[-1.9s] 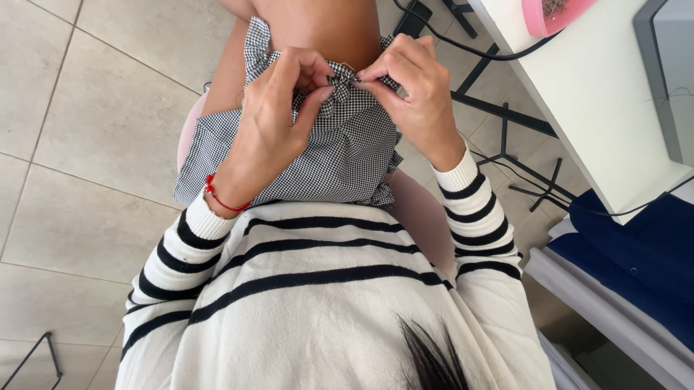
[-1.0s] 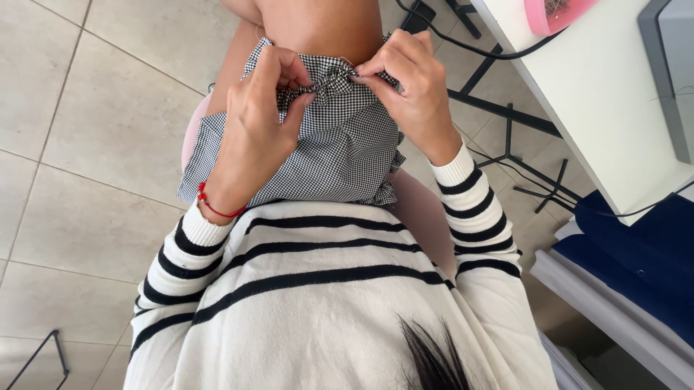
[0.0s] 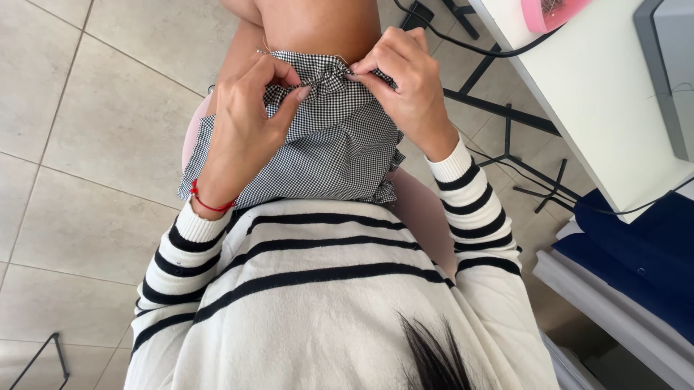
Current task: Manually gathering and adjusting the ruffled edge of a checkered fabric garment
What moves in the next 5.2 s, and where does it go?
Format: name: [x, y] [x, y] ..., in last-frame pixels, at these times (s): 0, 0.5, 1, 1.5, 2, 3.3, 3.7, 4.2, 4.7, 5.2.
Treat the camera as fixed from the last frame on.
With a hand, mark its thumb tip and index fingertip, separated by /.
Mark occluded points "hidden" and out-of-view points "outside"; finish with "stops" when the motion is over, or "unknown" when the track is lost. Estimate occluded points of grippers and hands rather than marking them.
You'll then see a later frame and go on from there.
black-and-white checkered ruffled garment: [320, 136] [317, 136] [313, 135] [313, 137] [316, 138] [322, 133] [306, 138] [300, 137] [297, 138] [302, 135]
left hand: [305, 86]/[296, 88] [297, 93]/[283, 78] [274, 96]/[269, 79] [280, 101]/[286, 93] [298, 88]/[289, 80] [318, 65]/[320, 42] [306, 65]/[304, 50] [312, 79]/[309, 74] [310, 74]/[303, 79] [313, 67]/[306, 77]
right hand: [347, 65]/[361, 75] [349, 65]/[362, 74] [348, 64]/[363, 73] [347, 64]/[362, 74] [349, 63]/[361, 74] [346, 49]/[348, 42] [340, 67]/[328, 60] [330, 64]/[330, 74] [321, 69]/[323, 75] [361, 75]/[355, 63]

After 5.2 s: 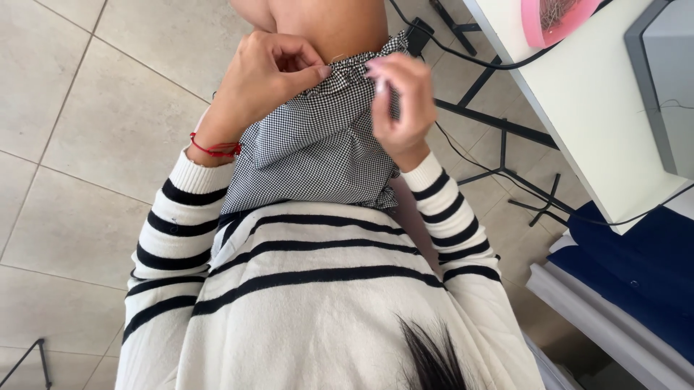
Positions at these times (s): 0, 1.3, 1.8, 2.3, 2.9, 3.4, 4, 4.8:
black-and-white checkered ruffled garment: [312, 136] [326, 130] [330, 135] [328, 124] [309, 125] [291, 134] [287, 130] [309, 136]
left hand: [326, 71]/[319, 81] [332, 83]/[324, 57] [301, 77]/[315, 65] [313, 55]/[309, 58] [296, 66]/[298, 57] [269, 99]/[288, 67] [249, 69]/[255, 66] [205, 92]/[198, 75]
right hand: [373, 80]/[368, 69] [367, 67]/[375, 43] [392, 67]/[388, 56] [382, 32]/[380, 43] [331, 97]/[322, 74] [293, 134]/[281, 90] [332, 113]/[330, 82] [417, 105]/[418, 81]

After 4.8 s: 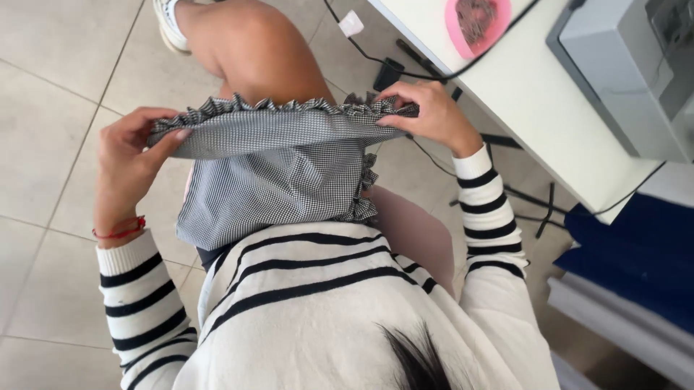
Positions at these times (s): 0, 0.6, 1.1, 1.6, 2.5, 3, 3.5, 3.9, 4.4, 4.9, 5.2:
black-and-white checkered ruffled garment: [284, 160] [298, 161] [289, 168] [290, 171] [316, 181] [288, 163] [284, 163] [287, 157] [293, 156] [289, 150] [290, 151]
left hand: [188, 132]/[182, 118] [170, 113]/[169, 99] [216, 194]/[240, 185] [305, 176]/[289, 170] [324, 150]/[316, 149] [303, 117]/[289, 114] [298, 112]/[292, 120] [297, 113]/[303, 102] [299, 110]/[300, 105] [292, 97]/[295, 101] [313, 120]/[284, 87]
right hand: [378, 123]/[376, 103] [437, 137]/[438, 117] [412, 156]/[402, 131] [329, 177]/[344, 163] [354, 110]/[360, 110] [311, 119]/[305, 113] [322, 125]/[318, 116] [313, 100]/[302, 82] [318, 101]/[329, 92] [320, 84]/[319, 61] [325, 78]/[305, 77]

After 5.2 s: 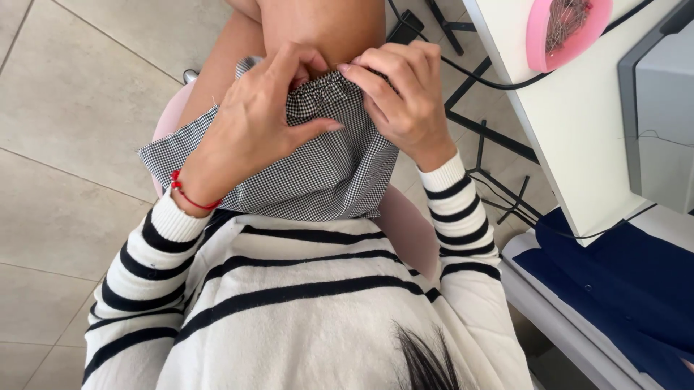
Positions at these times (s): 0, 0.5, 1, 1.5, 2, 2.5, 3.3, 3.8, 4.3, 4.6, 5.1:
left hand: [344, 123]/[317, 74] [320, 108]/[300, 70] [287, 100]/[298, 102] [341, 113]/[315, 117] [343, 84]/[329, 90] [317, 96]/[325, 114] [351, 95]/[317, 111] [341, 88]/[325, 87] [325, 80]/[314, 88] [336, 90]/[312, 84] [336, 89]/[313, 81]
right hand: [367, 68]/[345, 65] [376, 93]/[347, 90] [317, 101]/[329, 72] [369, 93]/[385, 82] [362, 112]/[360, 107] [358, 115]/[351, 107] [350, 123]/[347, 108] [368, 109]/[354, 96] [355, 105]/[346, 92] [367, 106]/[348, 94] [368, 110]/[350, 92]

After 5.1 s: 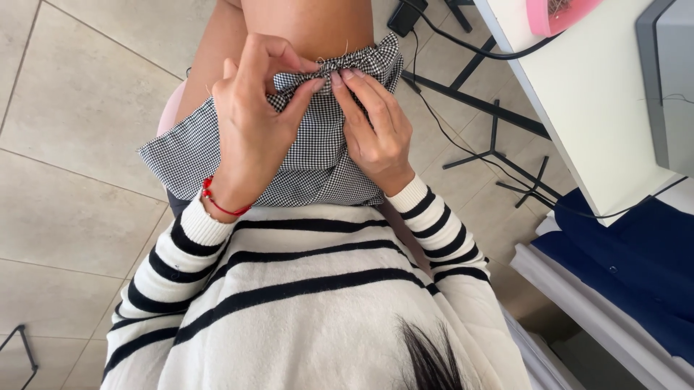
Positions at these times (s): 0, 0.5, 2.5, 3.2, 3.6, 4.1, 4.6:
left hand: [321, 73]/[295, 66] [323, 64]/[283, 54] [322, 70]/[310, 75] [325, 72]/[315, 77] [323, 71]/[318, 74] [319, 79]/[324, 81] [324, 81]/[314, 80]
right hand: [359, 93]/[338, 75] [343, 90]/[329, 79] outside [342, 110]/[354, 91] [341, 95]/[337, 90] [331, 89]/[338, 96] [330, 87]/[336, 94]

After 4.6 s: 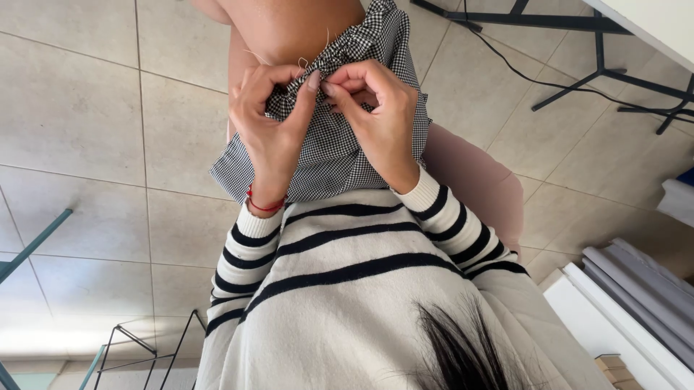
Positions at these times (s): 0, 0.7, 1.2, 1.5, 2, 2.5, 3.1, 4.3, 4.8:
black-and-white checkered ruffled garment: [327, 135] [326, 134] [322, 132] [314, 128] [309, 131] [305, 136] [305, 139] [303, 137] [305, 133]
left hand: [317, 76]/[308, 79] [318, 82]/[317, 77] [321, 66]/[299, 53] [267, 74]/[282, 74] [250, 99]/[271, 90] [265, 121]/[271, 86] [281, 110]/[269, 107] [228, 89]/[215, 85] [293, 64]/[265, 81]
right hand: [324, 81]/[333, 85] [328, 89]/[354, 81] [326, 72]/[339, 46] [332, 67]/[343, 39] [323, 67]/[325, 66] [330, 70]/[323, 76] [319, 73]/[316, 77] [310, 69]/[300, 71] [315, 69]/[299, 69]

